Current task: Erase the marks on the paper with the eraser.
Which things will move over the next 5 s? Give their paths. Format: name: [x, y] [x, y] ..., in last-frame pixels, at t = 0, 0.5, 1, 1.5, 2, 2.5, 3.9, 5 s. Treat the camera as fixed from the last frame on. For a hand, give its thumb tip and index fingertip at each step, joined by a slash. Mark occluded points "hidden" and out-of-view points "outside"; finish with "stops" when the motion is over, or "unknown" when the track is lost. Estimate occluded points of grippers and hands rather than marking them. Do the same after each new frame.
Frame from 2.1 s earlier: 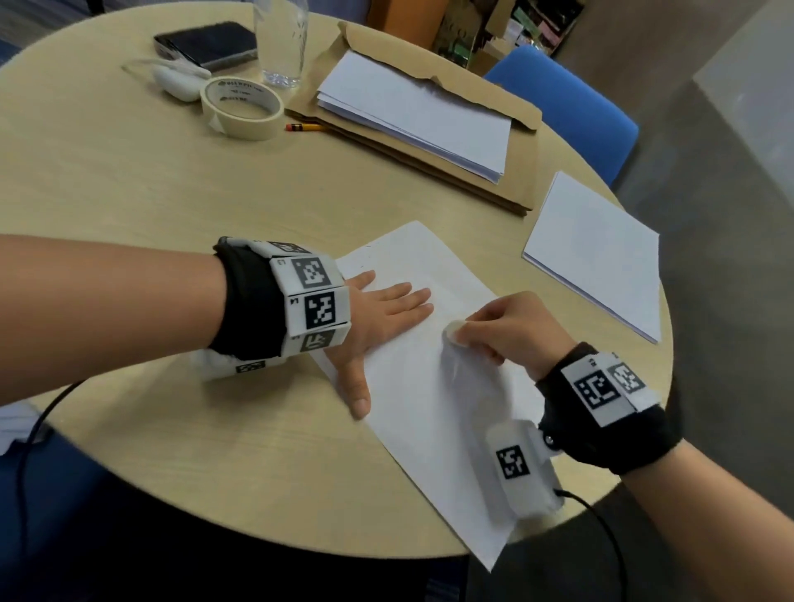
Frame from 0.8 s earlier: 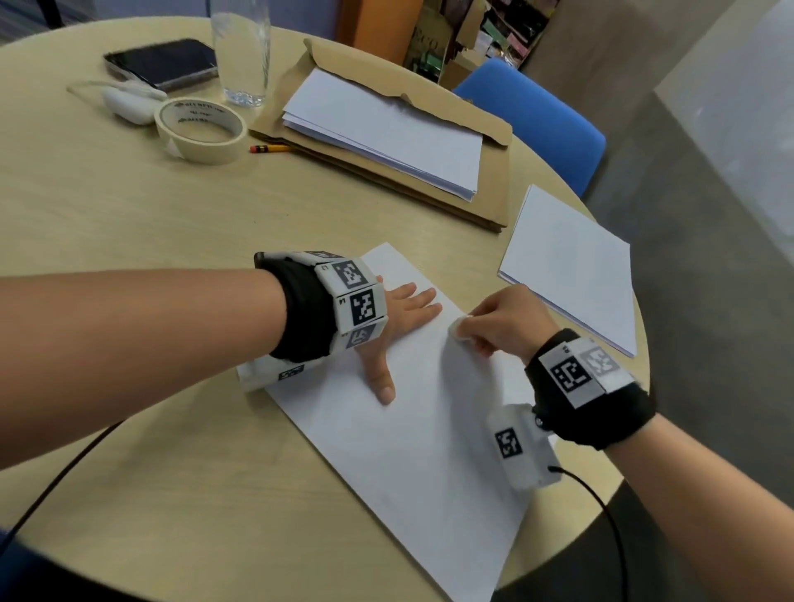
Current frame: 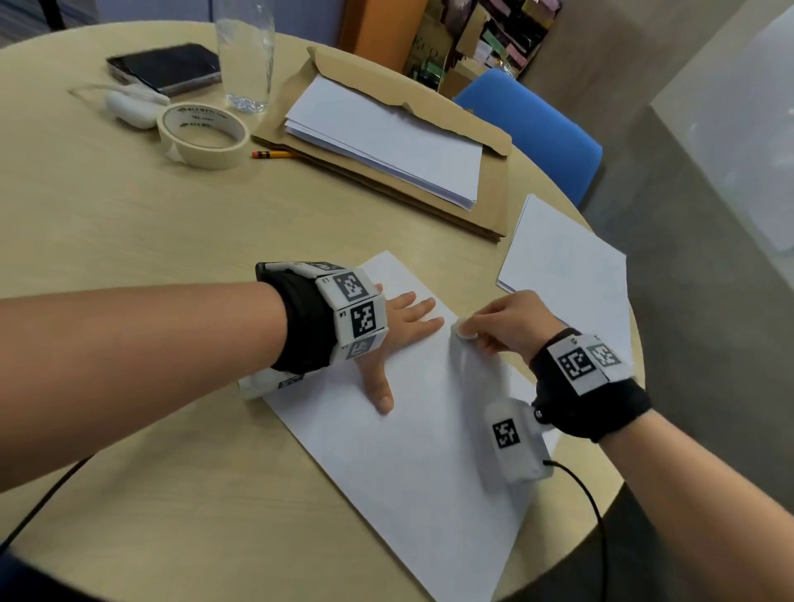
small white eraser: [462, 330] [468, 323] [464, 327] [445, 345] [414, 369] [399, 397] [506, 366] [519, 370]
left hand: [386, 409]/[440, 309] [387, 409]/[443, 311] [386, 409]/[442, 310] [373, 415]/[437, 309] [372, 416]/[436, 308] [371, 415]/[438, 308] [415, 423]/[422, 338] [469, 416]/[476, 376]
right hand: [462, 332]/[467, 335] [467, 322]/[473, 328] [468, 324]/[471, 329] [449, 337]/[451, 346] [418, 362]/[426, 371] [401, 391]/[407, 398] [503, 363]/[491, 363] [523, 369]/[506, 366]

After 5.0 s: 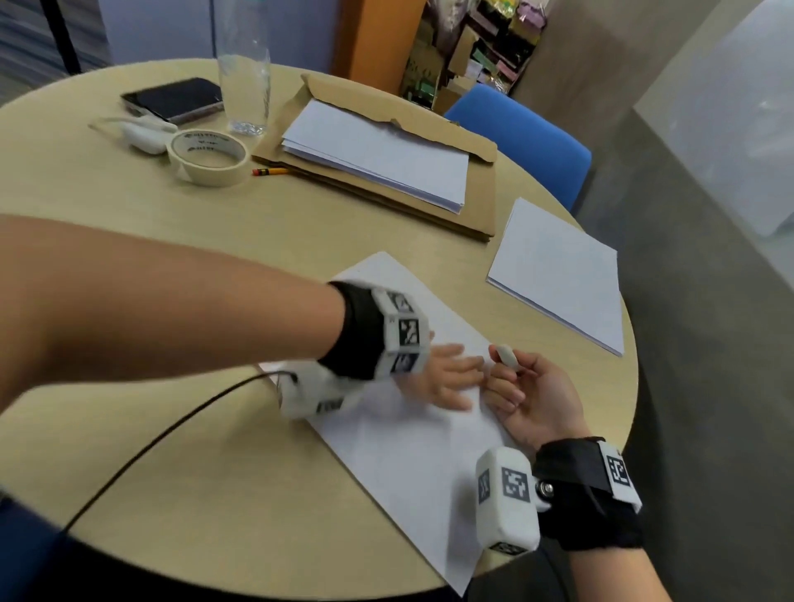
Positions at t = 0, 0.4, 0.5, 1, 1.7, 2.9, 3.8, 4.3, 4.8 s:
small white eraser: [506, 356] [506, 357] [506, 357] [430, 353] [397, 388] [402, 384] [364, 393] [397, 383] [357, 433]
single white paper sheet: [409, 407] [403, 400] [392, 393] [394, 377] [402, 379] [406, 374] [399, 370] [408, 370] [410, 369]
left hand: [461, 402]/[469, 367] [462, 375]/[473, 341] [414, 329]/[412, 287] [353, 413]/[418, 324] [346, 430]/[425, 330] [348, 438]/[421, 336] [342, 440]/[421, 335] [348, 394]/[421, 341] [329, 408]/[424, 337]
right hand: [510, 355]/[494, 354] [507, 355]/[494, 352] [507, 356]/[496, 352] [426, 350]/[433, 350] [400, 386]/[406, 381] [402, 383]/[409, 380] [367, 398]/[373, 392] [394, 379]/[398, 375] [358, 429]/[356, 426]

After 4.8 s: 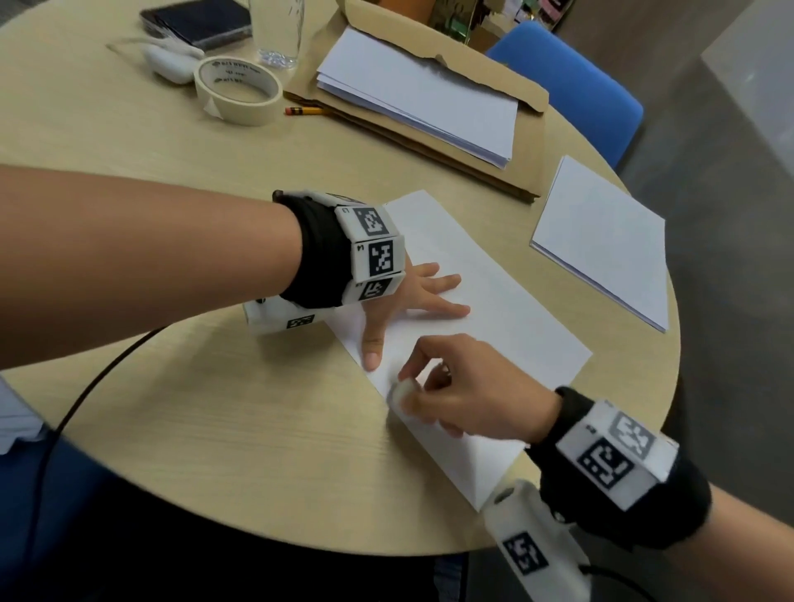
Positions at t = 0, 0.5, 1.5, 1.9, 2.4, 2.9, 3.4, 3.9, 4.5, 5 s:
small white eraser: [403, 396] [421, 356] [415, 349] [412, 362] [417, 418] [526, 310] [452, 320] [494, 318] [520, 309] [490, 311]
single white paper sheet: [447, 333] [443, 335] [444, 333] [442, 335] [444, 335] [425, 342] stops
left hand: [369, 368]/[466, 301] [366, 366]/[464, 299] [370, 365]/[460, 296] [368, 366]/[461, 291] [367, 368]/[466, 301] [421, 307]/[454, 298] [427, 356]/[479, 268] [428, 355]/[481, 268] [426, 356]/[487, 275] [423, 356]/[482, 275]
right hand: [404, 391]/[402, 388] [417, 354]/[414, 346] [412, 347]/[410, 337] [412, 364]/[407, 343] [415, 415]/[399, 400] [513, 309]/[517, 313] [451, 321]/[474, 331] [490, 317]/[505, 323] [513, 309]/[536, 317] [486, 315]/[507, 321]

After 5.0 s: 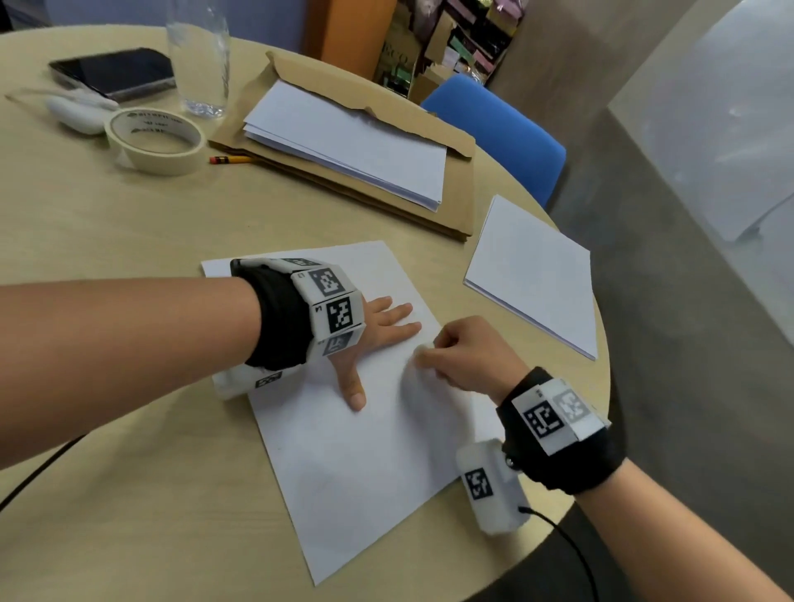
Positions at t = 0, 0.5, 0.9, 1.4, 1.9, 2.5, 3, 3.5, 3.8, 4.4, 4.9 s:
small white eraser: [422, 355] [435, 348] [435, 346] hidden hidden hidden hidden hidden hidden [500, 122] [381, 162]
single white paper sheet: [357, 393] [356, 391] [355, 390] [357, 389] [359, 391] [361, 392] [359, 386] [347, 377] [340, 381] [379, 236] [423, 118]
left hand: [356, 406]/[416, 316] [358, 407]/[417, 316] [357, 406]/[416, 316] [360, 407]/[417, 322] [363, 404]/[417, 321] [310, 303]/[339, 240] [274, 320]/[273, 245] [279, 305]/[274, 258] [283, 288]/[278, 215] [315, 144]/[306, 132] outside/[378, 7]
right hand: [419, 358]/[438, 365] [435, 351]/[453, 358] [429, 352]/[453, 362] [380, 367]/[402, 369] [382, 366]/[403, 368] [417, 306]/[427, 319] [382, 293]/[406, 302] [366, 303]/[390, 305] [387, 270]/[404, 283] [474, 134]/[502, 130] [376, 146]/[392, 141]

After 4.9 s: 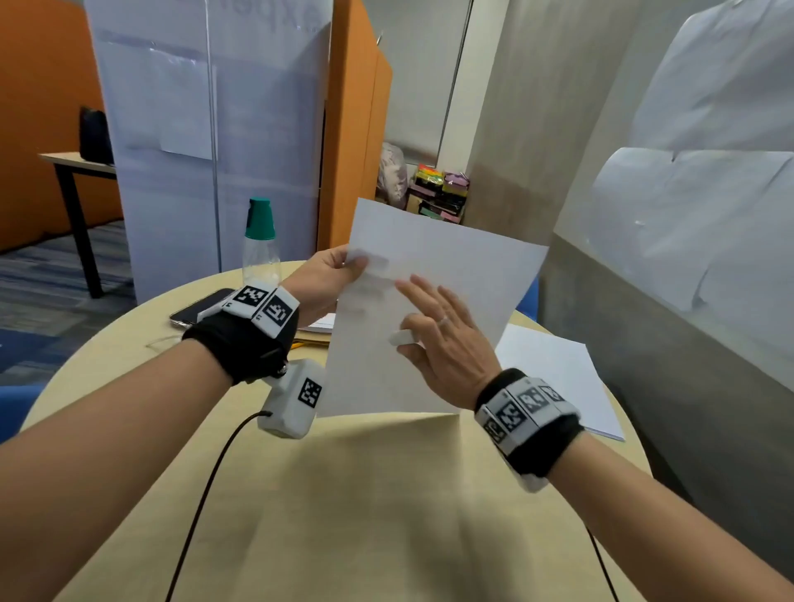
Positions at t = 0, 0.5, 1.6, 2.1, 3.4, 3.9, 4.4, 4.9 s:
small white eraser: [403, 338] [402, 372] [453, 431] [510, 428] [373, 499] [388, 489] [403, 480] [425, 462]
single white paper sheet: [422, 313] [448, 320] [421, 514] [425, 510] [429, 511] stops
left hand: [365, 253]/[383, 260] [385, 241]/[409, 247] [349, 469]/[337, 376] [368, 513]/[371, 426] [358, 521]/[413, 423] stops
right hand: [399, 331]/[406, 324] [392, 366]/[400, 366] [450, 421]/[448, 438] [504, 421]/[499, 430] [380, 492]/[400, 499] [370, 489]/[369, 483] [407, 482]/[420, 482] [424, 467]/[438, 467]

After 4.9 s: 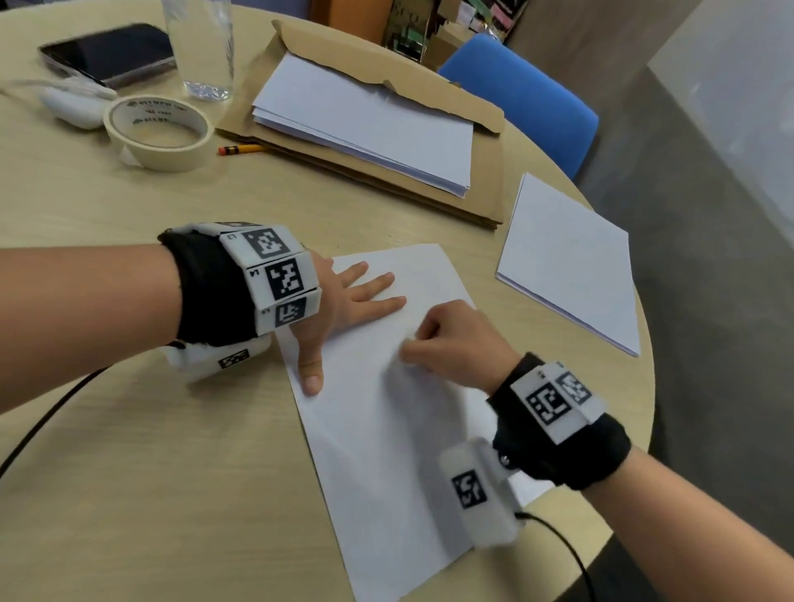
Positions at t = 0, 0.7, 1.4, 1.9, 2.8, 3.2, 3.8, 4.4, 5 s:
small white eraser: [407, 346] [479, 335] [318, 342] [394, 311] [458, 314] [486, 330] [493, 335] [505, 331] [558, 319]
left hand: [305, 396]/[401, 293] [314, 392]/[401, 294] [297, 372]/[371, 278] [297, 369]/[373, 275] [296, 367]/[373, 276] [405, 470]/[446, 390] [371, 374]/[387, 318] [329, 318]/[331, 237] [313, 361]/[353, 275]
right hand: [404, 351]/[422, 356] [479, 336]/[495, 346] [321, 342]/[328, 340] [392, 312]/[406, 318] [456, 314]/[469, 325] [486, 324]/[504, 339] [492, 330]/[508, 343] [500, 324]/[511, 338] [552, 310]/[545, 313]

